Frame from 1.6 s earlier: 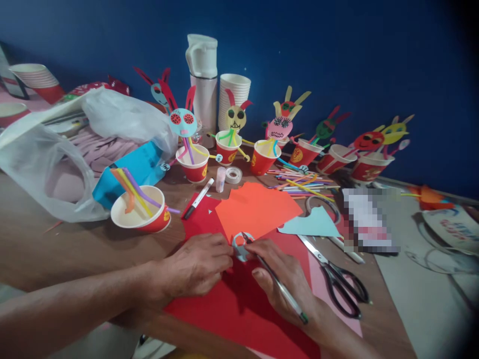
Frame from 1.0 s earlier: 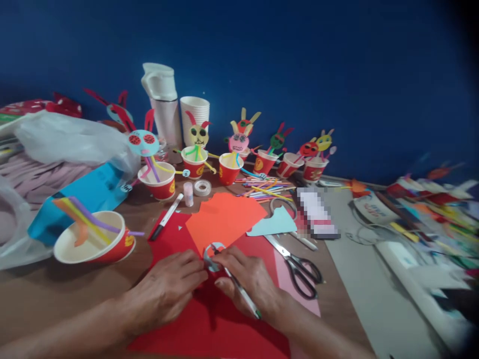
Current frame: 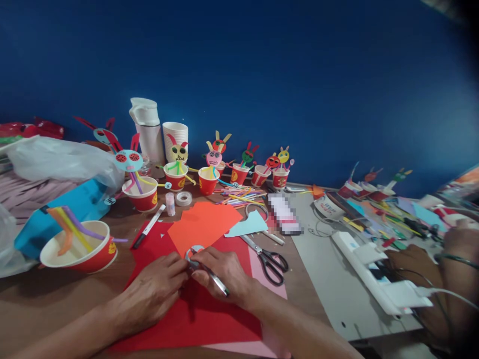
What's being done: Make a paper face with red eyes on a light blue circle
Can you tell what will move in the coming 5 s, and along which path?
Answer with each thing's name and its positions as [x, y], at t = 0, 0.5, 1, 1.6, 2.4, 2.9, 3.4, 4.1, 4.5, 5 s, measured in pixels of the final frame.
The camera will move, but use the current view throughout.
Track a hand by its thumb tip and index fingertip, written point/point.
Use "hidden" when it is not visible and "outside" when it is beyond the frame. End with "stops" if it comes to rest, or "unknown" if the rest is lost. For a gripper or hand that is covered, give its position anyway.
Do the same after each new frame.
black ballpoint pen: [211, 276] [222, 261] [224, 256] [221, 254] [226, 257] [225, 261] stops
left hand: [180, 282]/[194, 281] [182, 284]/[187, 292] [180, 287]/[195, 282] [180, 287]/[193, 281] [184, 295]/[187, 289] [184, 292]/[189, 288] [183, 295]/[187, 292] stops
right hand: [195, 276]/[191, 260] [209, 261]/[206, 249] [209, 257]/[210, 247] [208, 255]/[207, 246] [205, 259]/[208, 265] [202, 263]/[205, 268] stops

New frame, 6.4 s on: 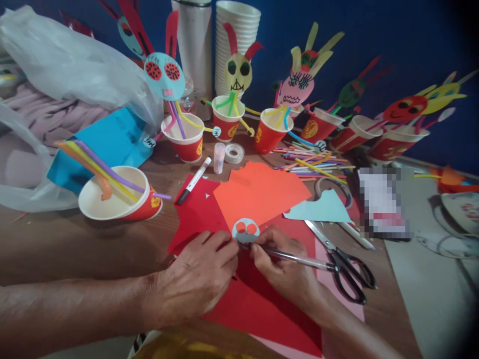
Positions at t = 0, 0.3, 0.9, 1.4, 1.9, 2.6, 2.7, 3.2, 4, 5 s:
black ballpoint pen: [293, 258] [295, 258] [297, 257] [299, 257] [302, 255] [306, 253] [306, 252] [306, 251] [305, 250] [306, 263]
right hand: [256, 246]/[259, 252] [257, 246]/[261, 253] [257, 247]/[262, 254] [259, 247]/[265, 254] [262, 246]/[266, 253] [264, 244]/[269, 253] [264, 244]/[270, 252] [265, 244]/[272, 252] [264, 243]/[270, 251] [263, 247]/[266, 254]

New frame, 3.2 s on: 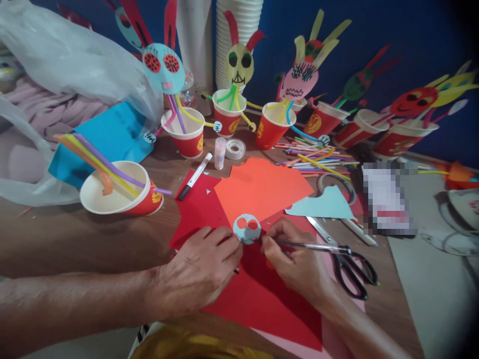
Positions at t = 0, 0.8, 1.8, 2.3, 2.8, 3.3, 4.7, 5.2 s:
black ballpoint pen: [308, 246] [307, 246] [307, 258] [307, 261] [308, 260] [308, 259] [296, 258] [294, 258]
right hand: [266, 239]/[273, 247] [265, 238]/[271, 246] [264, 242]/[266, 249] [261, 241]/[265, 248] [261, 241]/[265, 249] [261, 241]/[265, 248] [252, 240]/[253, 244] [252, 241]/[251, 245]

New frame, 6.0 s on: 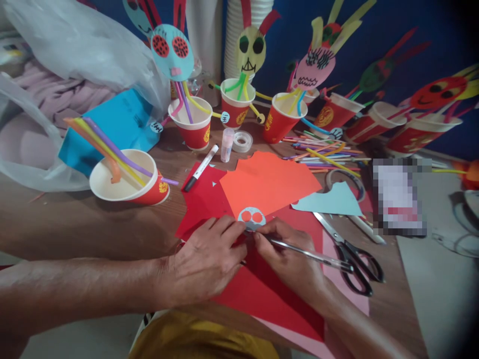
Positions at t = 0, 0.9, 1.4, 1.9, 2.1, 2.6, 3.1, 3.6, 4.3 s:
black ballpoint pen: [302, 251] [317, 252] [317, 253] [317, 253] [317, 253] [316, 252] [325, 249] [323, 250] [346, 248]
left hand: [242, 257]/[241, 254] [243, 257]/[245, 251] [242, 257]/[244, 250] [242, 256]/[244, 250] [241, 257]/[244, 250] [241, 257]/[244, 250] [242, 258]/[248, 249] [242, 260]/[250, 249] [242, 259]/[244, 250]
right hand: [260, 234]/[260, 239] [270, 234]/[274, 242] [267, 232]/[271, 239] [268, 233]/[271, 240] [268, 233]/[272, 241] [268, 233]/[272, 242] [288, 219]/[291, 210] [284, 221]/[291, 212] [310, 215]/[319, 203]

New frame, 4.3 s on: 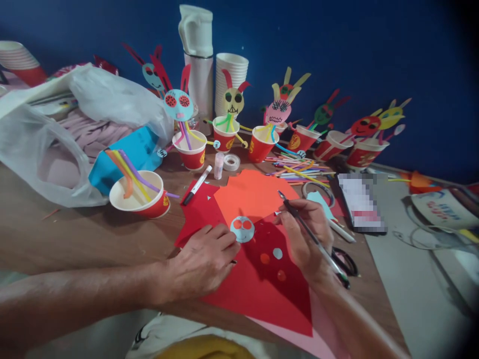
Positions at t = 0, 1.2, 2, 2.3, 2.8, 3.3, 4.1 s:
black ballpoint pen: [312, 237] [299, 265] [299, 242] [286, 224] [266, 232] [268, 238] [254, 248]
left hand: [236, 259]/[238, 253] [237, 261]/[238, 253] [236, 243]/[241, 241] [227, 218]/[229, 220] [231, 221]/[238, 220] [229, 224]/[238, 216] [231, 245]/[239, 243]
right hand: [285, 214]/[291, 205] [297, 247]/[278, 243] [291, 237]/[286, 209] [285, 224]/[272, 209] [272, 237]/[261, 225] [274, 242]/[266, 236] [260, 252]/[252, 251]

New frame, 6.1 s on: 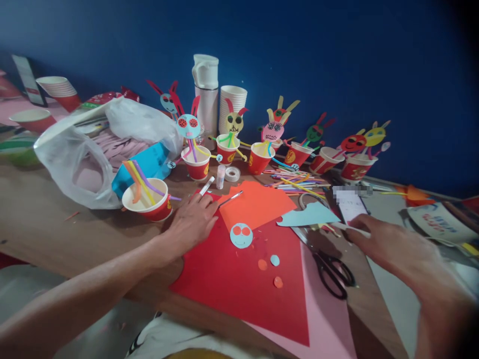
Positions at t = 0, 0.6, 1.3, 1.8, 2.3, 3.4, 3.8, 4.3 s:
white marker with lavender end: [348, 229] [322, 234] [273, 243] [285, 256] [369, 228] [279, 256] [277, 261] [285, 247]
lavender marker cap: hidden hidden [235, 246] [239, 259] [217, 256] [232, 266] [237, 269] [240, 270]
left hand: [215, 215]/[220, 205] [232, 223]/[236, 214] [241, 251]/[244, 253] [241, 263]/[231, 276] [226, 262]/[215, 279] unknown

